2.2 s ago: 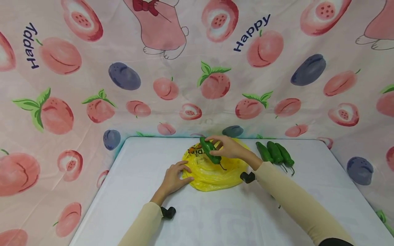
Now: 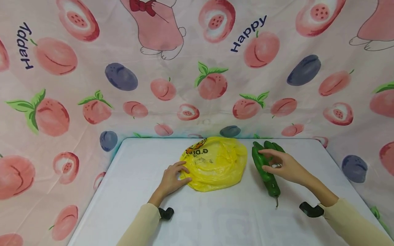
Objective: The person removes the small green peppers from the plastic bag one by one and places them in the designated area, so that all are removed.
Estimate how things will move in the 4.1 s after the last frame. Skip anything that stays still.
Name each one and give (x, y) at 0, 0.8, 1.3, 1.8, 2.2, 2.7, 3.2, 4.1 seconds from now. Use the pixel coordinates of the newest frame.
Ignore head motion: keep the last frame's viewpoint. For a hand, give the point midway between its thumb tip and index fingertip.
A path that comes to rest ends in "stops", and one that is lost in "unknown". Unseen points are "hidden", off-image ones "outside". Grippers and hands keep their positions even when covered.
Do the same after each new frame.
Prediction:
small green pepper: (262, 165) (280, 174) (285, 181) (284, 184) stops
right hand: (260, 160) (281, 168) (285, 173) (283, 178) stops

